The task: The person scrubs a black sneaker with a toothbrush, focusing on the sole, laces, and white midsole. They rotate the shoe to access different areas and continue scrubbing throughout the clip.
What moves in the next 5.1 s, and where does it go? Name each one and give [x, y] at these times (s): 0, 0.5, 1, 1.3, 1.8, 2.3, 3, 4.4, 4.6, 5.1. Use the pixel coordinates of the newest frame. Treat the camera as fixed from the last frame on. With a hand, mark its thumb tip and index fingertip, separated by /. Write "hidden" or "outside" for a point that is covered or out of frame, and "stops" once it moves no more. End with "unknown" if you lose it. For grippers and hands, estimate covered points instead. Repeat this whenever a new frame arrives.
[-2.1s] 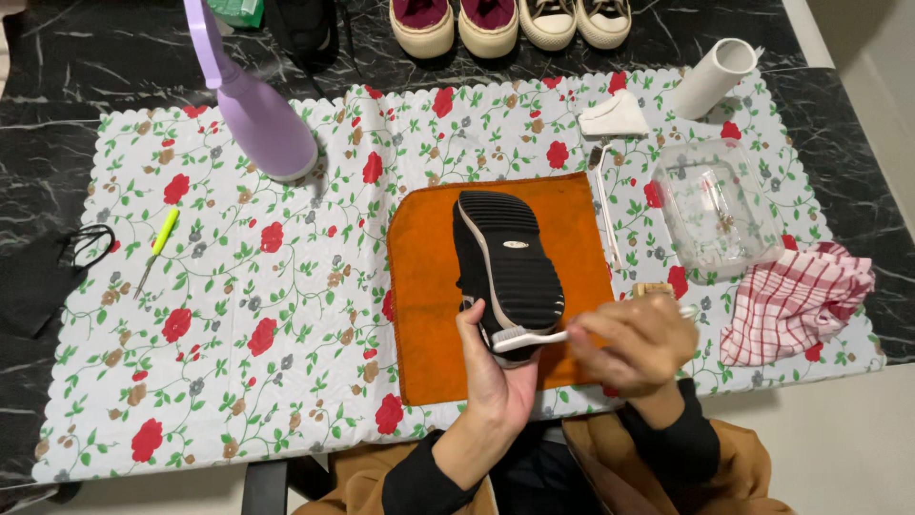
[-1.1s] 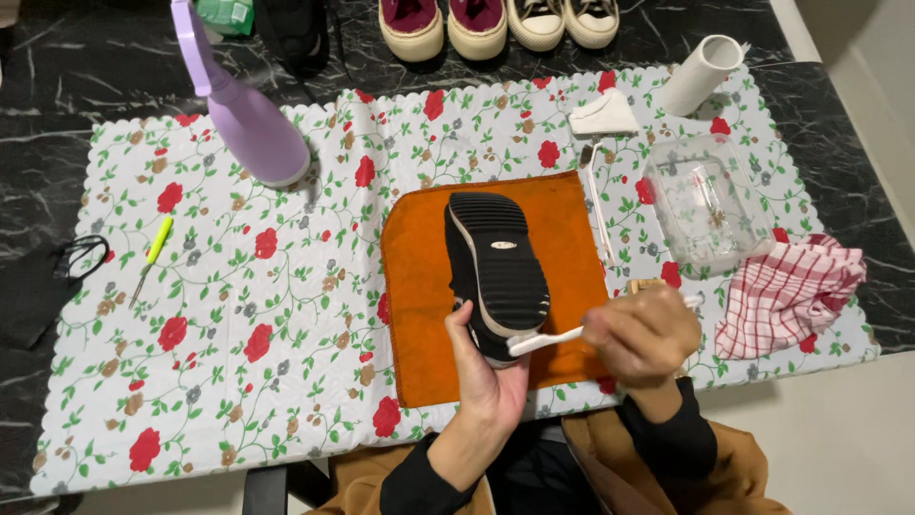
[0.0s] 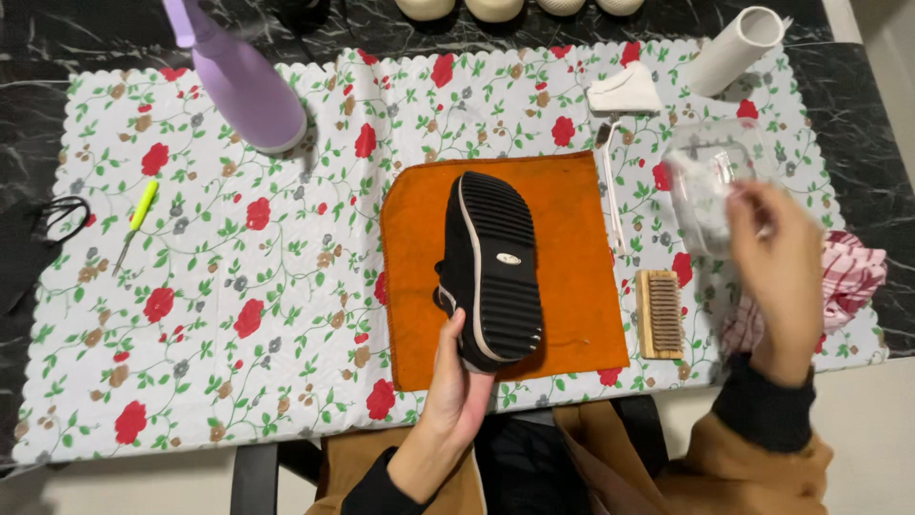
white toothbrush: [726, 192] [599, 349] [590, 358] [587, 357] [606, 351] [602, 344] [585, 335] [585, 331] [570, 332] [594, 332]
left hand: [459, 311]/[480, 289] [476, 320]/[486, 300] stops
right hand: [736, 204]/[729, 187] [612, 361]/[599, 353] [603, 369]/[596, 362] [601, 369]/[591, 356] [615, 365]/[609, 355] [609, 356]/[601, 344] [587, 346]/[583, 334] [588, 340]/[584, 330] [576, 345]/[571, 330] [599, 343]/[593, 332]

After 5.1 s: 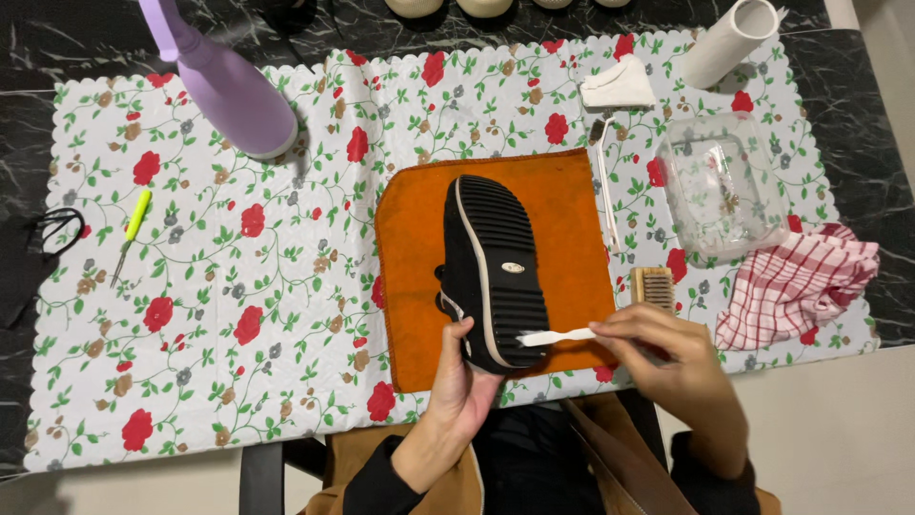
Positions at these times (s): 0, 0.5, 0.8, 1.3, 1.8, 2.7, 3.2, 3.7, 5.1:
white toothbrush: [590, 333] [605, 328] [604, 328] [567, 316] [544, 310] [580, 315] [613, 317] [596, 308] [577, 301]
right hand: [595, 344]/[589, 333] [611, 345]/[607, 327] [608, 337]/[605, 326] [573, 325]/[570, 313] [549, 316]/[545, 304] [582, 327]/[579, 314] [617, 325]/[613, 322] [605, 320]/[597, 306] [577, 313]/[573, 304]

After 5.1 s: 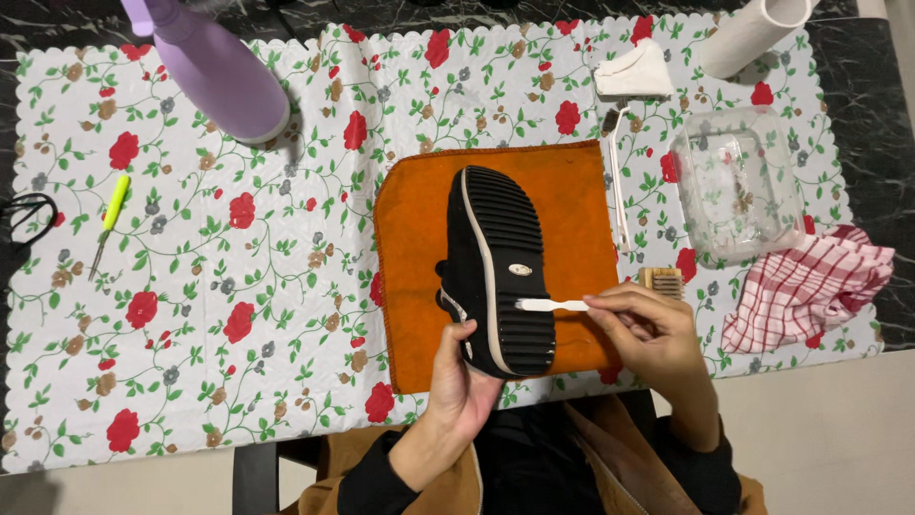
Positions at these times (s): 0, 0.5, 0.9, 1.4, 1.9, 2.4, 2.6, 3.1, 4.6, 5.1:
white toothbrush: [588, 305] [625, 309] [604, 299] [552, 290] [569, 285] [598, 289] [605, 289] [587, 261] [552, 240] [590, 249]
right hand: [587, 316]/[584, 307] [629, 318]/[622, 309] [607, 312]/[601, 300] [556, 298]/[551, 290] [573, 292]/[566, 285] [603, 303]/[592, 291] [607, 303]/[600, 289] [591, 276]/[584, 262] [557, 250]/[547, 242] [594, 259]/[587, 249]

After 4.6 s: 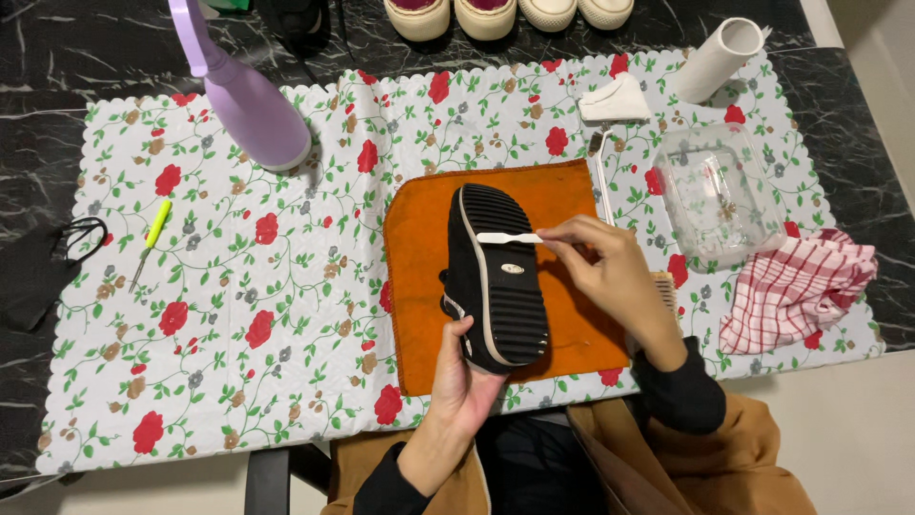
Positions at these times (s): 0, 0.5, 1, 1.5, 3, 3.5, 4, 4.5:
white toothbrush: [542, 237] [579, 248] [593, 244] [572, 235] [532, 226] [589, 239] [600, 233] [569, 220]
right hand: [546, 247]/[538, 240] [583, 257]/[576, 249] [599, 251]/[590, 246] [575, 243]/[567, 237] [540, 232]/[530, 227] [594, 246]/[585, 239] [604, 240]/[598, 234] [575, 228]/[566, 220]

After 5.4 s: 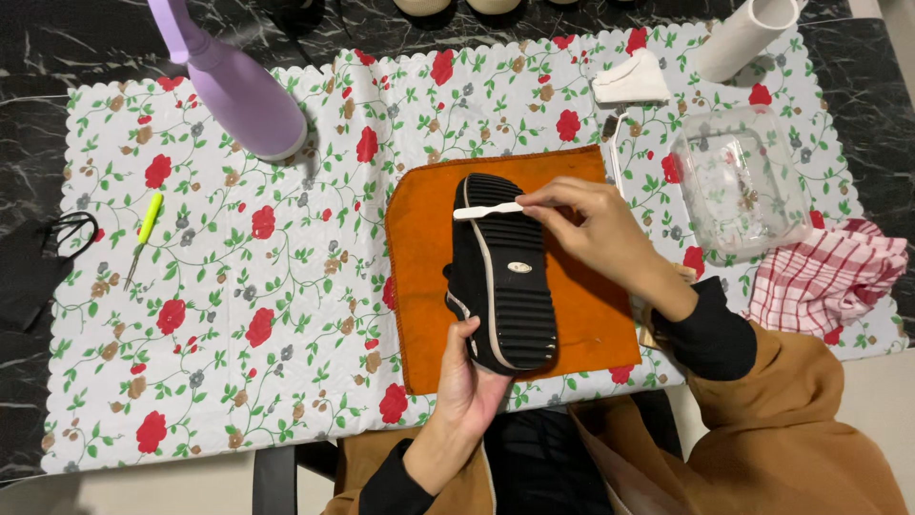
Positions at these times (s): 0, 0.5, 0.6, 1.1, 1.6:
white toothbrush: [520, 206] [521, 203] [521, 203] [556, 205] [588, 222]
right hand: [529, 212]/[518, 204] [530, 208]/[520, 202] [529, 207]/[518, 202] [564, 212]/[551, 203] [591, 229]/[583, 222]

